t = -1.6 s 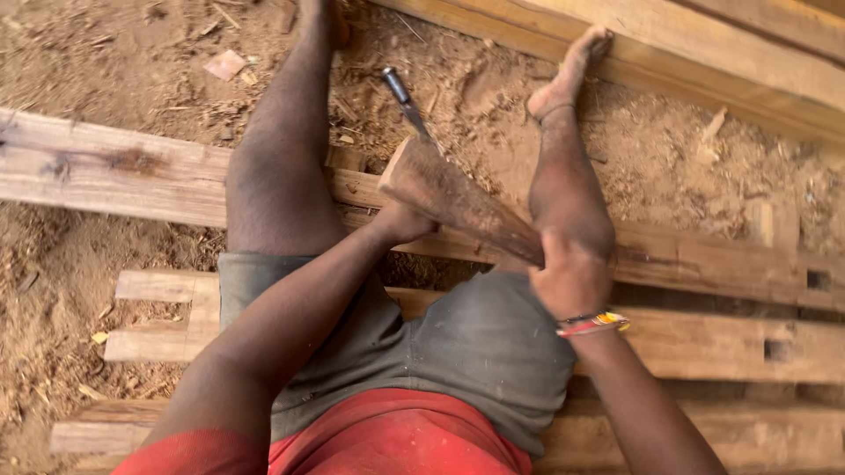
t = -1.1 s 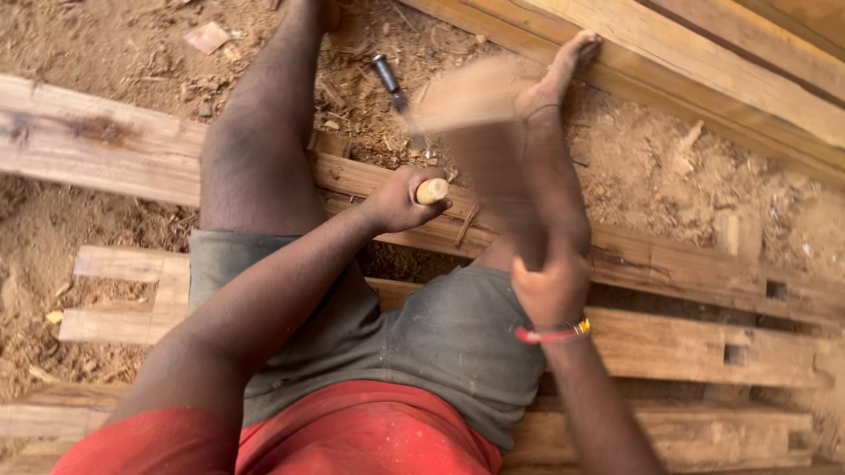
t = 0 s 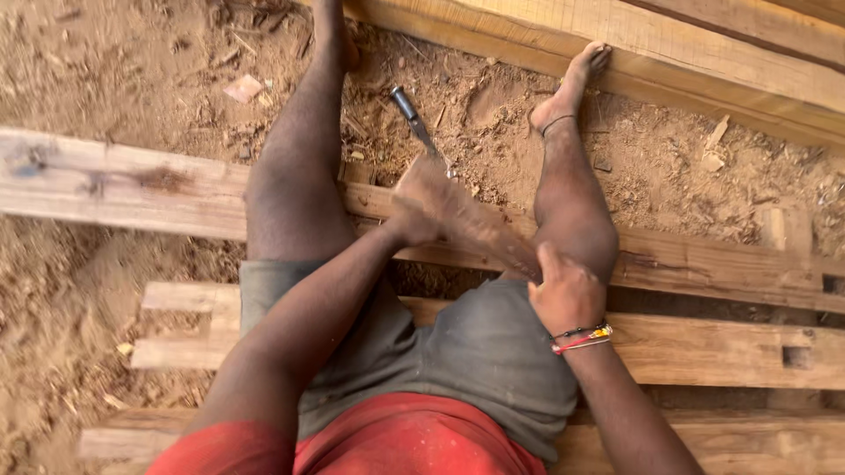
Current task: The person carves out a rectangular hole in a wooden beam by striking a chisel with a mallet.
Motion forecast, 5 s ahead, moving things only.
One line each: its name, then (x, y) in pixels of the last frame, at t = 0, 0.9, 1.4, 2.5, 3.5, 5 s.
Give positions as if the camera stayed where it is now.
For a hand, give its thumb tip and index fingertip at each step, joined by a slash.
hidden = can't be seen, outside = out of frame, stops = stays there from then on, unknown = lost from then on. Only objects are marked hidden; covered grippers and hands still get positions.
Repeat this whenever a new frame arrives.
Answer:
wooden mallet: (459, 218) (609, 163) (606, 156) (631, 152) (680, 170) (581, 150)
wooden-handled chisel: hidden (440, 168) (435, 164) (434, 168) (432, 188) (419, 151)
left hand: (461, 224)/(458, 220) (453, 187)/(449, 167) (463, 177)/(443, 173) (460, 178)/(442, 178) (453, 197)/(442, 193) (441, 170)/(430, 163)
right hand: (532, 277)/(548, 256) (571, 242)/(574, 239) (570, 234)/(572, 232) (555, 239)/(573, 232) (559, 210)/(590, 208) (553, 242)/(568, 235)

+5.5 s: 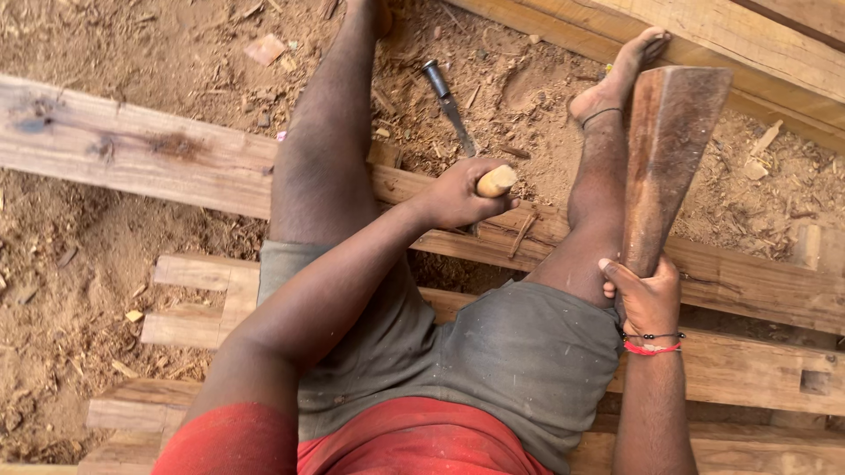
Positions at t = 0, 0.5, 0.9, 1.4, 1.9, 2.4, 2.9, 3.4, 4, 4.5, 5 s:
wooden mallet: (664, 165) (663, 162) (656, 163) (839, 290) outside (547, 155) (505, 199) (829, 232) (700, 184) (690, 186) (827, 299)
wooden-handled chisel: (492, 185) (497, 180) (497, 178) (479, 199) (470, 204) (468, 206) (469, 199) (470, 192) (516, 247) (485, 145) (491, 186)
left hand: (516, 206)/(505, 198) (521, 199)/(513, 190) (518, 200)/(513, 193) (509, 214)/(485, 205) (498, 213)/(475, 209) (494, 216)/(472, 212) (489, 220)/(485, 208) (485, 216)/(469, 206) (544, 269)/(555, 249) (510, 167)/(498, 158) (515, 196)/(501, 194)
right hand: (605, 261)/(620, 255) (604, 260)/(621, 253) (599, 263)/(618, 259) (710, 256)/(727, 263) (672, 260)/(705, 252) (600, 262)/(624, 250) (589, 248)/(604, 238) (698, 235)/(703, 231) (621, 278)/(631, 286) (622, 273)/(638, 277) (721, 262)/(746, 266)

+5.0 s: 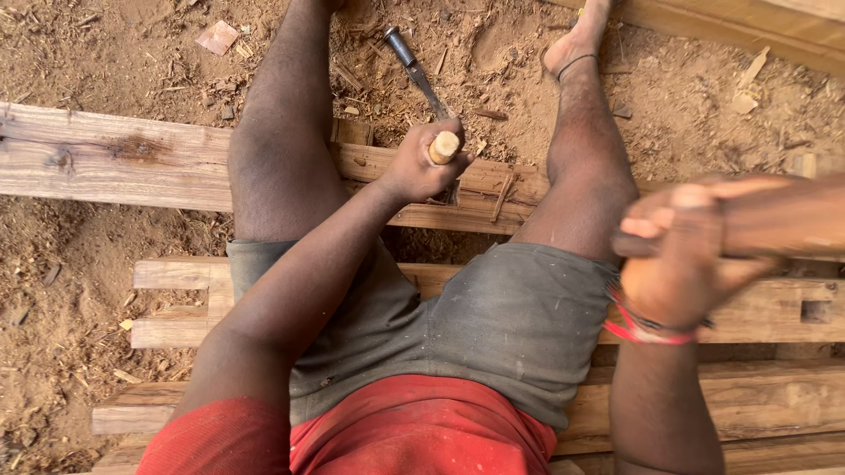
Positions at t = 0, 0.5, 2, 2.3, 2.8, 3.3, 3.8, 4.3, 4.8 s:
wooden mallet: (779, 218) (554, 108) (474, 167) (464, 186) (499, 144) (580, 127) (629, 102) (764, 181) (694, 91)
wooden-handled chisel: (442, 150) (446, 155) hidden hidden (440, 155) (419, 137) (402, 119) (426, 163) (387, 142)
left hand: (468, 157)/(453, 157) (461, 166)/(451, 161) (451, 182)/(453, 177) (462, 175)/(467, 167) (458, 163)/(451, 154) (455, 138)/(434, 141) (434, 141)/(419, 135) (453, 170)/(434, 171) (428, 151)/(408, 155)
right hand: (669, 195)/(695, 195) (558, 223)/(591, 213) (559, 239)/(577, 218) (563, 233)/(574, 218) (536, 237)/(560, 224) (537, 206)/(538, 206) (553, 218)/(558, 211) (632, 192)/(654, 177) (549, 193)/(555, 199)

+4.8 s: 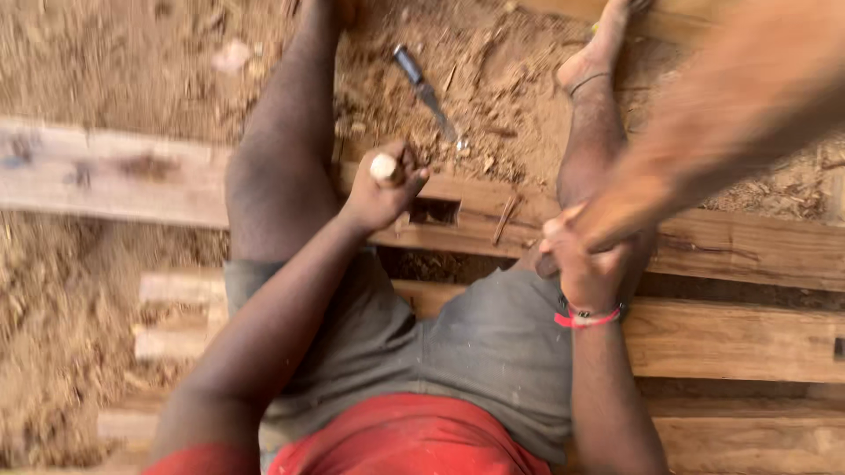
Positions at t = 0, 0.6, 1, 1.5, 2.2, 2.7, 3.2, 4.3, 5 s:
wooden mallet: (713, 125) (552, 141) (470, 150) (430, 173) (453, 141) (542, 107) (588, 84) (602, 89) (571, 126)
wooden-handled chisel: (385, 170) (410, 169) (419, 183) (426, 186) (434, 188) (427, 192) (445, 203) (441, 160) (406, 145)
left hand: (428, 179)/(407, 183) (438, 176)/(421, 175) (444, 192)/(438, 187) (454, 200)/(444, 200) (456, 200)/(448, 196) (461, 189)/(436, 195) (475, 203)/(453, 201) (477, 172)/(456, 175) (450, 150)/(423, 153)

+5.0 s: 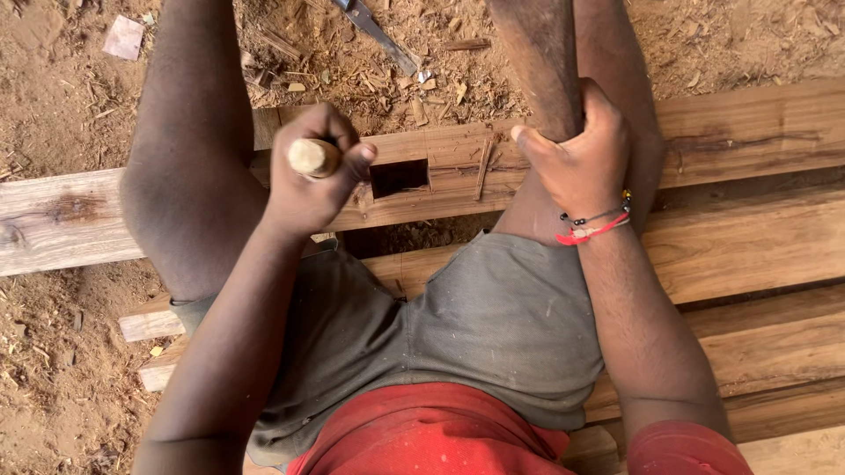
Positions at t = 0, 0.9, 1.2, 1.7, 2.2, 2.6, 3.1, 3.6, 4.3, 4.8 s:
wooden mallet: (541, 59) (515, 34) (510, 33) (506, 41) (498, 50) (497, 50) (505, 50) (618, 60) (367, 158) (396, 130)
wooden-handled chisel: (313, 158) (380, 137) (383, 136) (381, 132) (383, 129) (382, 131) (384, 138) (393, 145) (371, 172) (358, 188)
left hand: (374, 148)/(341, 160) (426, 157)/(398, 146) (428, 158)/(406, 139) (427, 154)/(402, 138) (428, 150)/(404, 134) (426, 153)/(403, 137) (422, 159)/(399, 143) (424, 158)/(405, 150) (402, 156)/(400, 155) (392, 188)/(376, 195)
right hand: (521, 122)/(553, 107) (495, 128)/(516, 104) (493, 131)/(517, 103) (494, 134)/(517, 110) (490, 138)/(511, 112) (490, 138)/(514, 118) (493, 142)/(520, 113) (539, 211)/(569, 194) (519, 200)/(540, 196) (506, 252)/(527, 247)

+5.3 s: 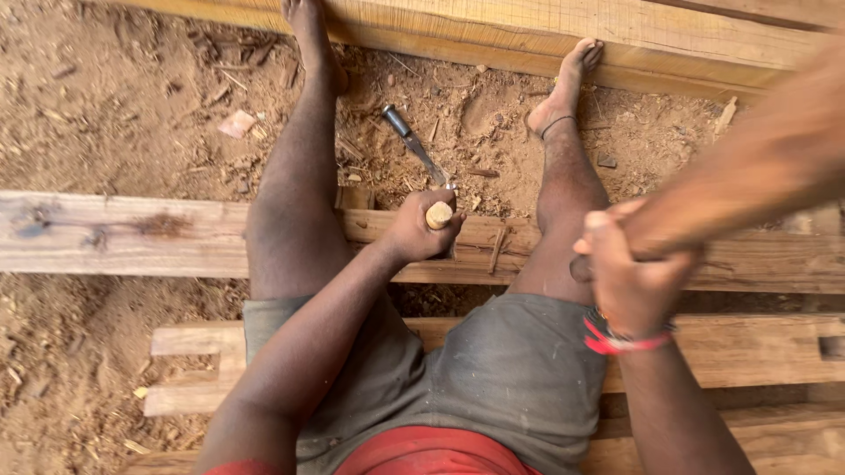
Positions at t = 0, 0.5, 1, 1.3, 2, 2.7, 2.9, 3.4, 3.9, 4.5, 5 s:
wooden mallet: (753, 152) (730, 140) (605, 142) (448, 199) (460, 187) (607, 168) (614, 164) (677, 277) (651, 157) (584, 133) (515, 112)
wooden-handled chisel: (438, 216) (441, 208) (431, 212) (428, 211) (423, 210) (451, 183) (453, 185) (460, 205) (423, 208) (411, 222) (377, 192)
left hand: (461, 219)/(444, 223) (463, 211)/(443, 212) (456, 210)/(437, 215) (451, 217)/(446, 210) (452, 212)/(435, 214) (480, 192)/(461, 196) (479, 192)/(464, 195) (475, 208)/(464, 205) (456, 208)/(436, 213) (442, 221)/(427, 224) (413, 204)/(403, 204)
right hand: (588, 222)/(608, 228) (576, 223)/(600, 221) (553, 220)/(576, 214) (544, 232)/(555, 207) (525, 263)/(539, 244) (565, 251)/(567, 247) (561, 263)/(565, 256) (707, 239)/(707, 222) (586, 203)/(611, 193) (568, 192)/(594, 190) (541, 176)/(564, 158)

